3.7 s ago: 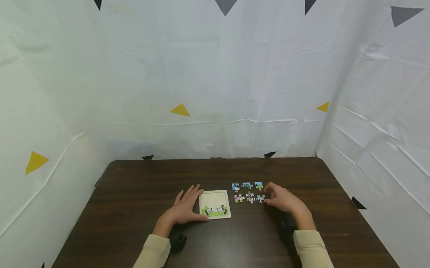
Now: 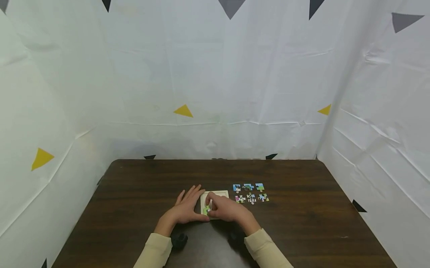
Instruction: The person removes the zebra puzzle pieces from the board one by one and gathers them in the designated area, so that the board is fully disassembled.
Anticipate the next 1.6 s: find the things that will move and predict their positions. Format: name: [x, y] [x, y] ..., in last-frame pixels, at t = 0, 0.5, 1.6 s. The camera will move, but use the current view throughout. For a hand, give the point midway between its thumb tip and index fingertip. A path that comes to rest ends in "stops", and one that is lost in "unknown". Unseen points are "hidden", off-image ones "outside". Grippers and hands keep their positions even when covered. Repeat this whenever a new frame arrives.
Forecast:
green corner puzzle piece with zebra hoof: [206, 211] [207, 210] [234, 207]
right hand: [209, 206] [210, 202] [237, 199]

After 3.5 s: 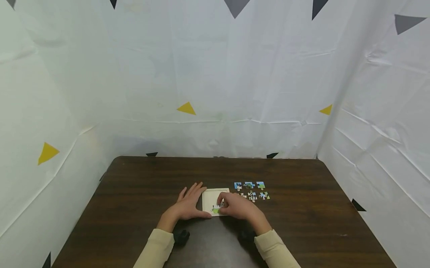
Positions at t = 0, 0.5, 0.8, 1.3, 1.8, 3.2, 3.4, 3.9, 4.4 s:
green and white zebra edge puzzle piece: [216, 210] [216, 209] [215, 210] [216, 209] [217, 209] [222, 207] [227, 207] [243, 200] [256, 210]
right hand: [220, 205] [220, 206] [221, 206] [221, 206] [221, 206] [227, 201] [233, 200] [247, 198] [259, 204]

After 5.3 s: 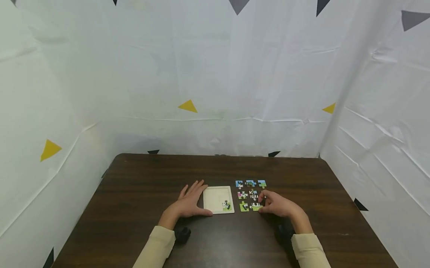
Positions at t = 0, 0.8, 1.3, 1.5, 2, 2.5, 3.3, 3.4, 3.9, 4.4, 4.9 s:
green corner puzzle piece with black and white zebra leg: [227, 205] [227, 205] [226, 205] [226, 205] [225, 203] [227, 207] [227, 207] [227, 206] [227, 207] [231, 203] [247, 203]
right hand: [258, 203] [244, 200] [228, 202] [228, 202] [226, 201] [228, 198] [231, 201] [231, 201] [231, 203] [234, 197] [245, 195]

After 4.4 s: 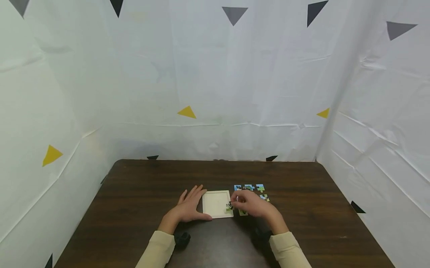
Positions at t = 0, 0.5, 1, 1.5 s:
green corner puzzle piece with black and white zebra leg: [229, 207] [245, 207] [256, 201] [268, 206]
right hand: [233, 201] [244, 199] [259, 194] [269, 198]

